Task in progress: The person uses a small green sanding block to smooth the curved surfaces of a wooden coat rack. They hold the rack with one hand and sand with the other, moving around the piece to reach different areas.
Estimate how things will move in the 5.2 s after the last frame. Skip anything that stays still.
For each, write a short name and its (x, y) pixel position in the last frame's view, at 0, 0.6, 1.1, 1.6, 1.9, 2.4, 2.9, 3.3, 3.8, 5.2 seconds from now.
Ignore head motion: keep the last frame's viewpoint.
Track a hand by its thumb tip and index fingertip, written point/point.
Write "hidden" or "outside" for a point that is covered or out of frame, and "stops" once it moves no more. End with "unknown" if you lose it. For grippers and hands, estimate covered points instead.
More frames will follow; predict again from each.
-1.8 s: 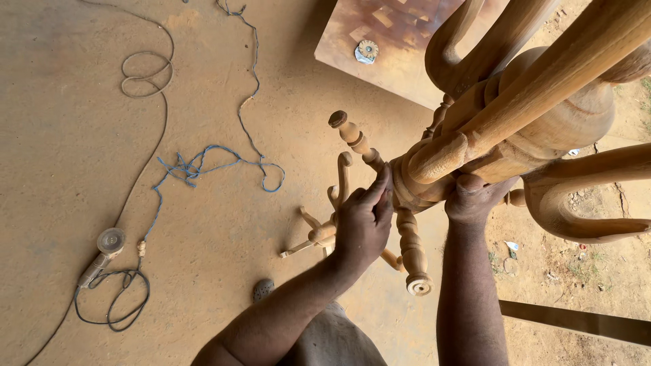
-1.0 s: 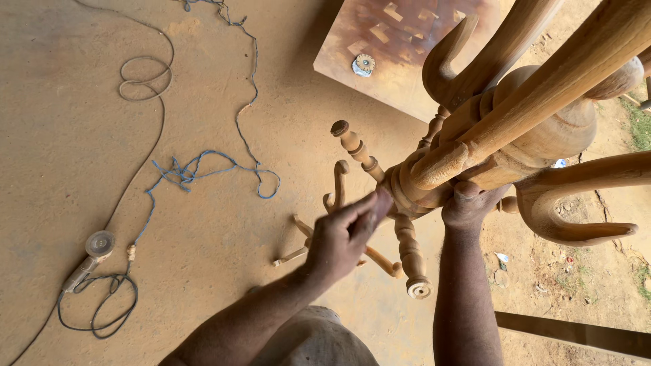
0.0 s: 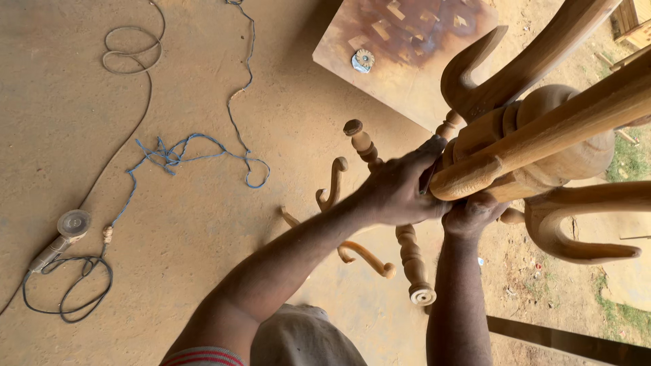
wooden coat rack: (463, 173) (463, 177) (447, 176) (450, 176) (436, 192) (451, 192) (442, 197) (472, 198) (449, 196) (425, 205)
folded maroon and green sandpaper: hidden hidden (420, 174) (416, 200) (414, 213) (423, 224) (431, 235) (455, 163) (425, 180) (452, 208)
left hand: (441, 214)/(444, 153) (434, 198)/(439, 169) (436, 208)/(430, 156) (437, 177)/(436, 156) (398, 256)/(411, 220) (445, 225)/(440, 173) (413, 283)/(424, 246) (461, 212)/(461, 173) (428, 231)/(424, 189) (412, 193)/(433, 172)
right hand: (489, 203)/(497, 150) (480, 206)/(511, 183) (470, 207)/(514, 166) (452, 196)/(497, 194) (500, 205)/(511, 172) (506, 212)/(505, 172) (524, 200)/(497, 186) (528, 227)/(520, 183) (503, 223)/(513, 183) (423, 205)/(451, 169)

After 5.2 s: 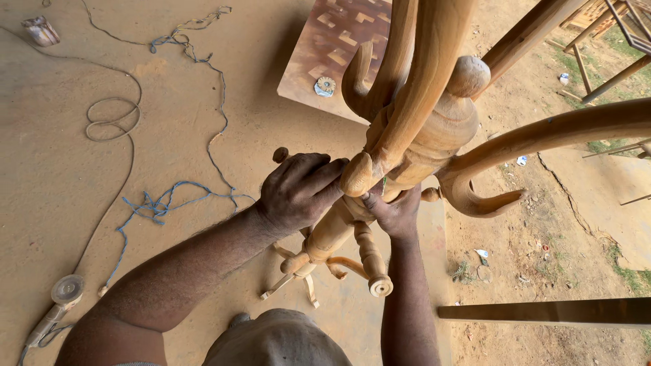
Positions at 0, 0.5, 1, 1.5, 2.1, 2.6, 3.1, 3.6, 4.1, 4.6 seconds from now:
wooden coat rack: (366, 193) (365, 183) (372, 179) (365, 185) (380, 182) (381, 174) (366, 189) (379, 182) (380, 194) (379, 196)
folded maroon and green sandpaper: (378, 187) (362, 132) (342, 193) (393, 250) (389, 183) (379, 184) (447, 255) (383, 197) (418, 233) (449, 115)
left hand: (343, 182)/(352, 158) (354, 135)/(365, 131) (343, 182)/(347, 172) (397, 244)/(394, 233) (380, 188)/(385, 178) (377, 164)/(380, 166) (456, 258)/(440, 241) (374, 208)/(376, 194) (402, 277)/(418, 252) (438, 137)/(407, 31)
right hand: (362, 193)/(383, 157) (367, 184)/(389, 153) (370, 187)/(385, 159) (366, 187)/(375, 164) (368, 192)/(381, 163) (371, 185)/(388, 163) (372, 210)/(382, 184) (360, 194)/(385, 161) (402, 286)/(423, 235) (447, 154)/(459, 119)

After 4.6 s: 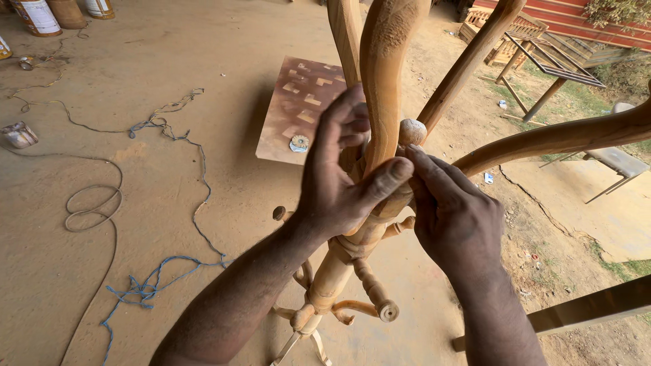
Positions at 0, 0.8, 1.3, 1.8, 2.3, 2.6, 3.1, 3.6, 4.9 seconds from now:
wooden coat rack: (364, 229) (345, 246) (343, 243) (356, 237) (372, 234) (368, 237) (365, 234) stops
folded maroon and green sandpaper: (404, 155) hidden hidden hidden hidden (441, 239) (374, 226) (381, 226) (404, 273)
left hand: (396, 173)/(358, 103) (448, 160)/(426, 141) (427, 161)/(411, 126) (416, 155)/(403, 141) (419, 159)/(404, 148) (415, 157)/(398, 146) (411, 150)/(397, 141) (405, 148)/(393, 136) (402, 156)/(389, 146)
right hand: (410, 184)/(412, 156) (423, 199)/(423, 181) (427, 185)/(427, 183) (407, 190)/(404, 176) (413, 213)/(404, 174) (429, 251)/(436, 223) (378, 242)/(380, 233) (386, 238)/(394, 226) (424, 267)/(430, 253)

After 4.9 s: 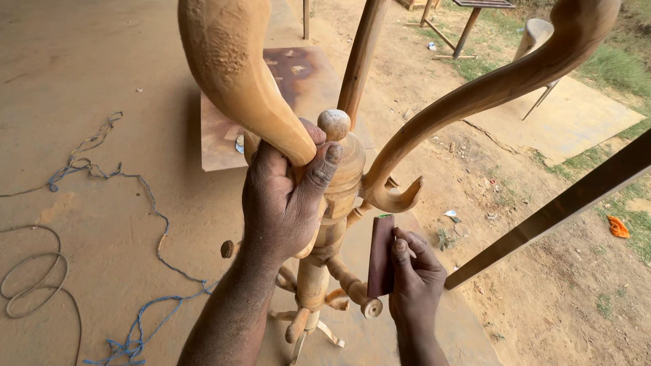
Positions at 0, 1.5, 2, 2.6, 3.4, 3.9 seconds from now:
wooden coat rack: (328, 234) (337, 232) (336, 274) (333, 293) (342, 214) (315, 225)
folded maroon and green sandpaper: (380, 254) (259, 359) (259, 359) (264, 360) (252, 358) (290, 315)
left hand: (335, 149)/(320, 141) (246, 364)/(240, 365) outside (266, 363)/(260, 359) (256, 365)/(245, 355) (292, 331)/(278, 310)
right hand: (397, 242)/(399, 226) (407, 275)/(387, 251) (269, 305)/(274, 303) (292, 318)/(296, 316) (353, 252)/(355, 250) (316, 273)/(323, 266)

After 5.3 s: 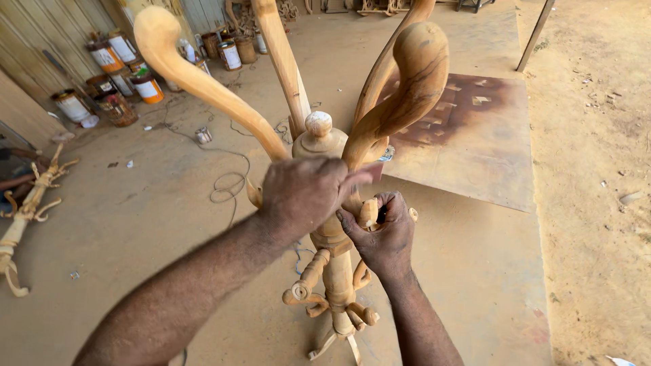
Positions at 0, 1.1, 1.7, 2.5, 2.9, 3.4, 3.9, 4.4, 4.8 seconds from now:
wooden coat rack: (331, 236) (329, 230) (332, 232) (329, 230) (330, 229) (329, 232) (335, 246) (328, 223) (325, 209)
folded maroon and green sandpaper: (368, 173) (420, 125) (350, 193) (355, 184) (371, 154) (368, 156) (353, 202) (364, 193) (363, 202)
left hand: (369, 189)/(333, 185) (396, 161)/(348, 150) (373, 182)/(346, 148) (361, 180)/(320, 172) (379, 181)/(328, 169) (383, 170)/(338, 131) (361, 209)/(335, 204) (364, 209)/(355, 205) (364, 221)/(355, 210)
right hand: (343, 215)/(371, 210) (351, 214)/(379, 210) (352, 215)/(376, 211) (353, 215)/(381, 215) (353, 212)/(380, 215) (344, 219)/(372, 217) (347, 235)/(392, 196) (392, 213)/(407, 170) (406, 220)/(442, 181)

